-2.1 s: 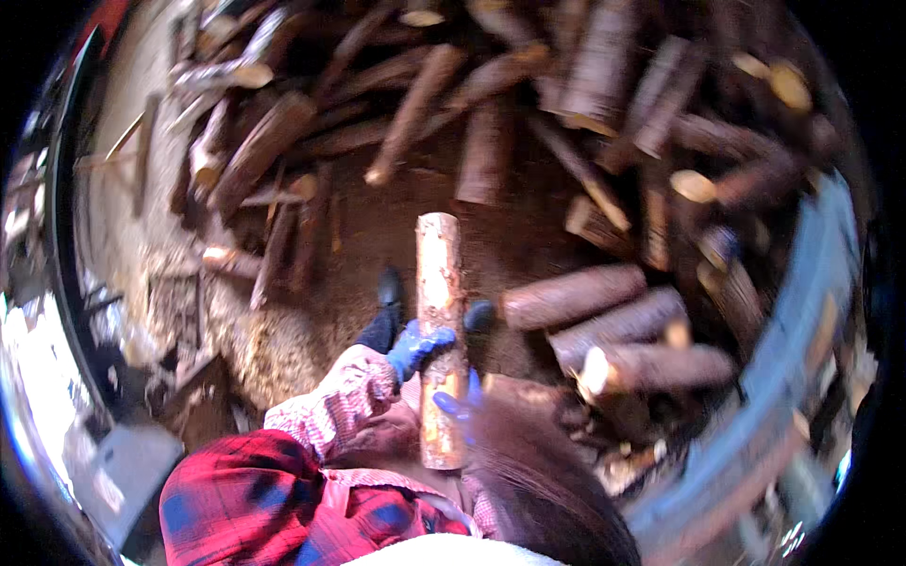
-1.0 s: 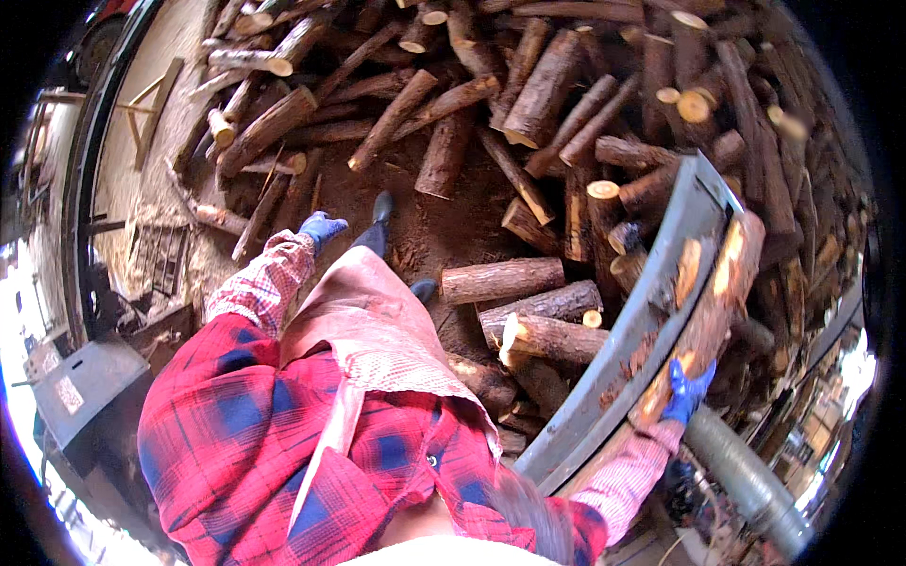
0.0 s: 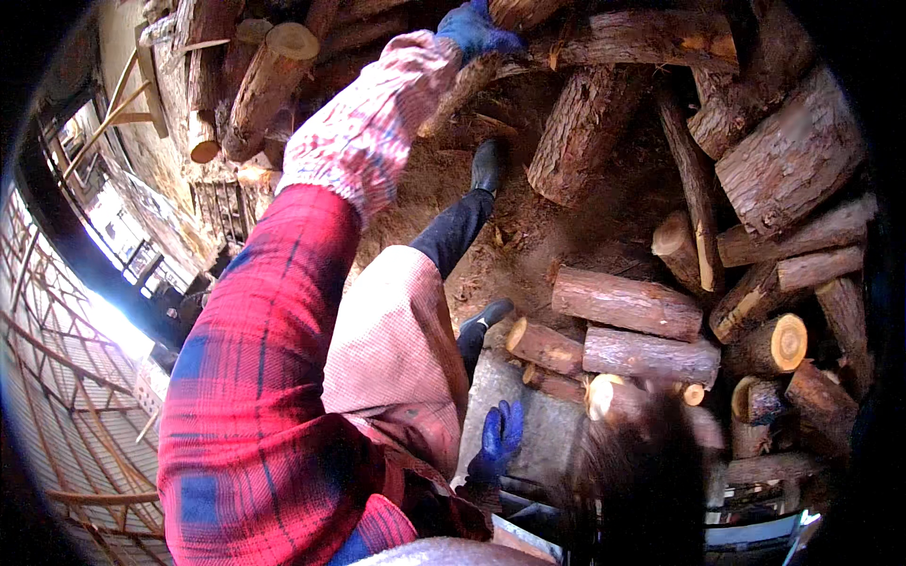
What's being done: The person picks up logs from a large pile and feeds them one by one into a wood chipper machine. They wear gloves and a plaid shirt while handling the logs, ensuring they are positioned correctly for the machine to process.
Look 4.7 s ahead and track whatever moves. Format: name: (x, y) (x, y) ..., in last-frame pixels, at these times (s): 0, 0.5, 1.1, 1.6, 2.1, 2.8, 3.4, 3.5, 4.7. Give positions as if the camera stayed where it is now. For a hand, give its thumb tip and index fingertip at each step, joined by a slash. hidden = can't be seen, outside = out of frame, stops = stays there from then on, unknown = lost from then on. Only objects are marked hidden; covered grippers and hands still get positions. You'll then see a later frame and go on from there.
straight brown log: (481, 59) (614, 349) outside outside outside outside outside outside hidden
slightly bent brown log: (630, 42) (630, 42) (630, 42) (630, 42) (630, 42) outside (779, 457) (789, 505) outside
left hand: (527, 46)/(501, 19) (594, 408)/(645, 271) unknown
right hand: (491, 420)/(513, 408) (506, 413)/(598, 394) unknown

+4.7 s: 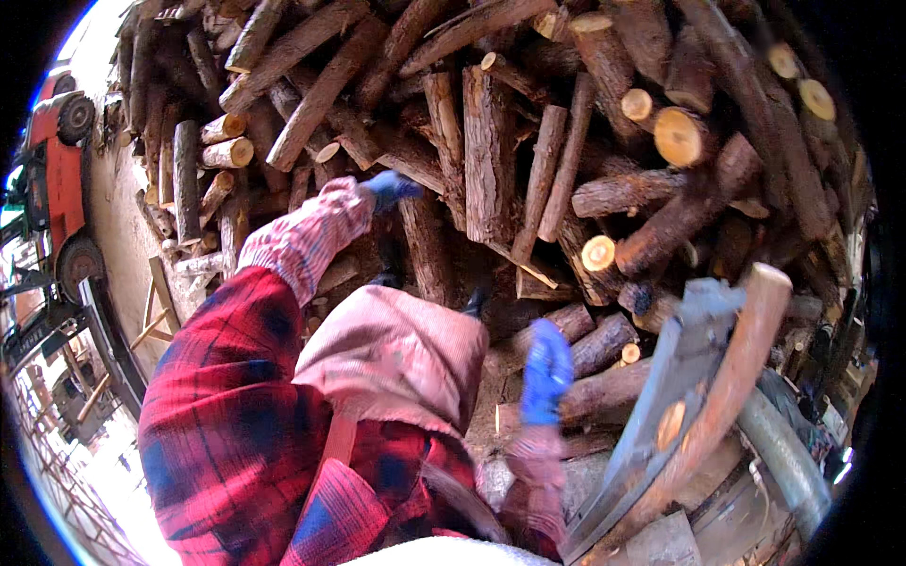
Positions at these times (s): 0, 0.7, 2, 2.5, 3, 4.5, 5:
very thick rough-barked log: (490, 153) (479, 181) (817, 191) (817, 191) (817, 191) hidden hidden
reddish flaky-barked log: (446, 141) (446, 141) (446, 141) (446, 141) (446, 141) (553, 364) (699, 426)
left hand: (422, 193)/(414, 190) (480, 103)/(464, 88) unknown
right hand: (541, 342)/(551, 324) (527, 351)/(518, 345) (678, 372)/(680, 345) (484, 341)/(490, 330) (487, 331)/(498, 317) (522, 431)/(557, 393) (665, 467)/(700, 466)

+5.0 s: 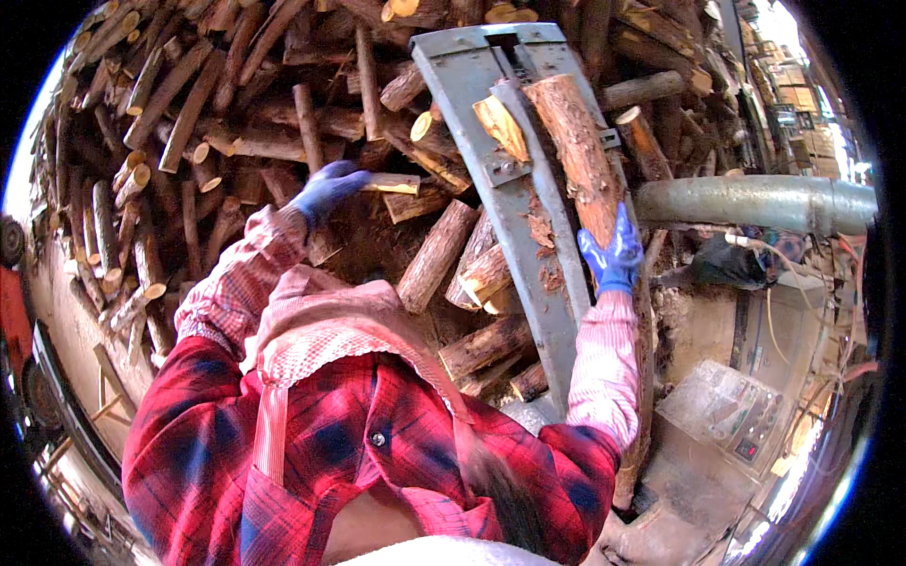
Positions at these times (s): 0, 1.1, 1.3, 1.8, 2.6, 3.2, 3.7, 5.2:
reddish flaky-barked log: (580, 163) hidden hidden (572, 291) hidden hidden hidden hidden
long slender log: (309, 130) (337, 131) (323, 170) (347, 174) (638, 354) stops
short thick reddish log: (287, 195) (287, 195) (287, 195) (287, 195) (287, 195) (305, 221) (296, 218) hidden
left hand: (366, 176)/(359, 171) (269, 255)/(271, 256) (267, 240)/(271, 242) (324, 131)/(337, 124) (267, 251)/(267, 258) (276, 198)/(268, 195) (271, 198)/(264, 195) unknown
right hand: (589, 231)/(627, 202) (318, 163)/(333, 153) (310, 178)/(319, 178) (327, 192)/(347, 171) (449, 194)/(477, 171) (353, 257)/(344, 268) (359, 235)/(356, 243) (444, 93)/(449, 80)

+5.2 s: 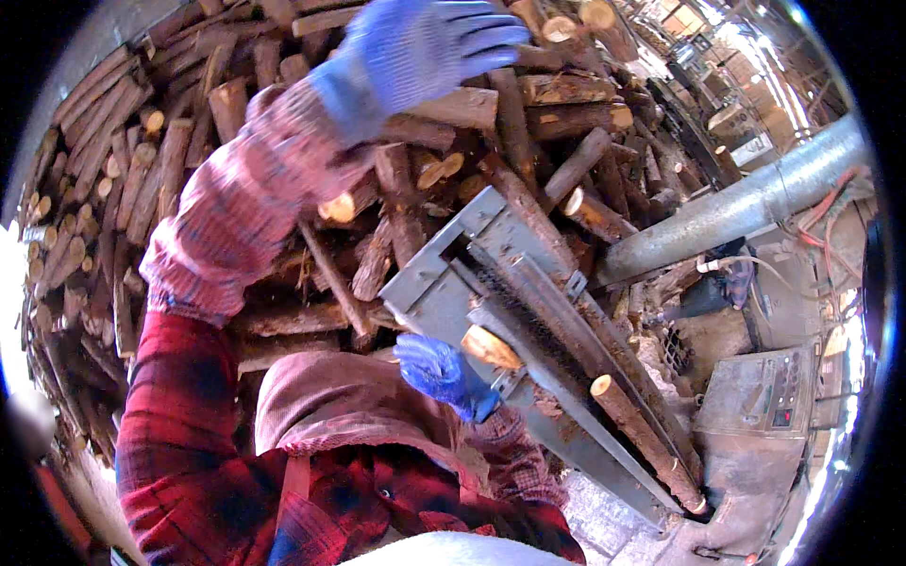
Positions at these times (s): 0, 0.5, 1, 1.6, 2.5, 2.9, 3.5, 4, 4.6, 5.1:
slender smooth log: (333, 276) (333, 276) (318, 253) (327, 391) (583, 369) (591, 438) (591, 438) (591, 438) (591, 438) hidden
thin log with yellow stripped end: (358, 361) (358, 361) (358, 361) (358, 361) (358, 361) (358, 361) (353, 358) (353, 422) (540, 398) (562, 353)
left hand: outside (245, 453)/(258, 456) (298, 437)/(306, 437) (304, 368)/(323, 364) (383, 450)/(372, 441) (366, 459)/(358, 454) (371, 539)/(374, 540) (315, 460)/(315, 455) (509, 414)/(510, 380) (352, 469)/(345, 470)
right hand: (408, 371)/(402, 344) (324, 442)/(321, 429) (326, 289)/(335, 261) (332, 420)/(340, 392) (595, 391)/(612, 369) (458, 449)/(462, 414) (384, 360)/(376, 336) (382, 445)/(380, 435) (539, 417)/(553, 377) (578, 378)/(594, 358)

